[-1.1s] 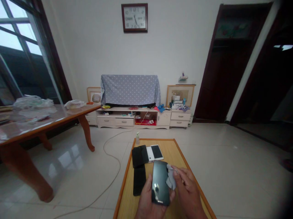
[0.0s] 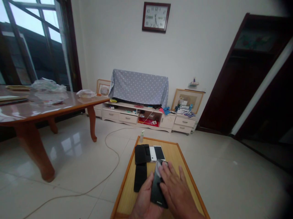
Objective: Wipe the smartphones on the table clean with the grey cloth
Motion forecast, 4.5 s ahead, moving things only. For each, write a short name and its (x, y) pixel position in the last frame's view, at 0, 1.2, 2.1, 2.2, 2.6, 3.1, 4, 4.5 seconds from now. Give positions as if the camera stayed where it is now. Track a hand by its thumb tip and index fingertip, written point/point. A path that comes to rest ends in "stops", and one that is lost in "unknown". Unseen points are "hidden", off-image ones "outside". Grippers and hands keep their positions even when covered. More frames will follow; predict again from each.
black smartphone: (159, 184) hidden (157, 181) (158, 183) (157, 172) (154, 183) (160, 182) (154, 177)
grey cloth: (159, 168) (154, 170) (148, 184) (150, 176) (152, 173) (154, 164) (166, 169) (162, 195)
right hand: (163, 187)/(159, 172) (155, 201)/(153, 178) (152, 216)/(144, 198) (158, 197)/(148, 181) (163, 194)/(149, 182) (160, 184)/(153, 168) (170, 185)/(164, 172) (169, 206)/(163, 200)

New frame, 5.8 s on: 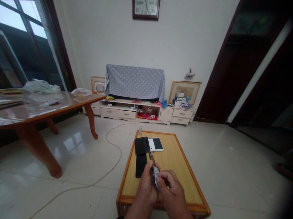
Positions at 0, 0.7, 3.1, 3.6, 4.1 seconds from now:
black smartphone: (153, 170) (159, 169) hidden (156, 176) (156, 174)
grey cloth: (157, 178) (154, 177) (156, 159) (158, 155) (159, 151)
left hand: (152, 163)/(155, 165) (154, 164)/(165, 164) unknown
right hand: (159, 182)/(157, 182) (158, 190)/(151, 181) (150, 192)/(151, 171) (152, 181)/(156, 160) (159, 170)/(160, 154)

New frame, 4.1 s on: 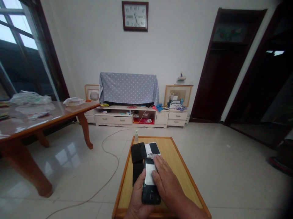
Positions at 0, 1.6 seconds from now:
grey cloth: (153, 157) (144, 171)
right hand: (154, 176)/(154, 159) (143, 201)/(140, 183)

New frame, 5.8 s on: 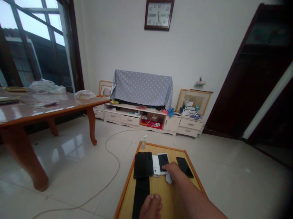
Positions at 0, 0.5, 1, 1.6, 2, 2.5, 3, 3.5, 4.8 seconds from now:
grey cloth: (169, 178) (177, 192) outside outside (182, 209) outside outside outside outside
white smartphone with dark screen: (163, 162) (170, 172) outside outside outside outside outside outside outside
left hand: (159, 194)/(160, 200) (156, 192)/(160, 194) (153, 209)/(168, 206) outside outside outside outside outside outside/(179, 217)
right hand: (165, 164)/(167, 163) (174, 172)/(172, 176) outside outside outside outside outside outside outside

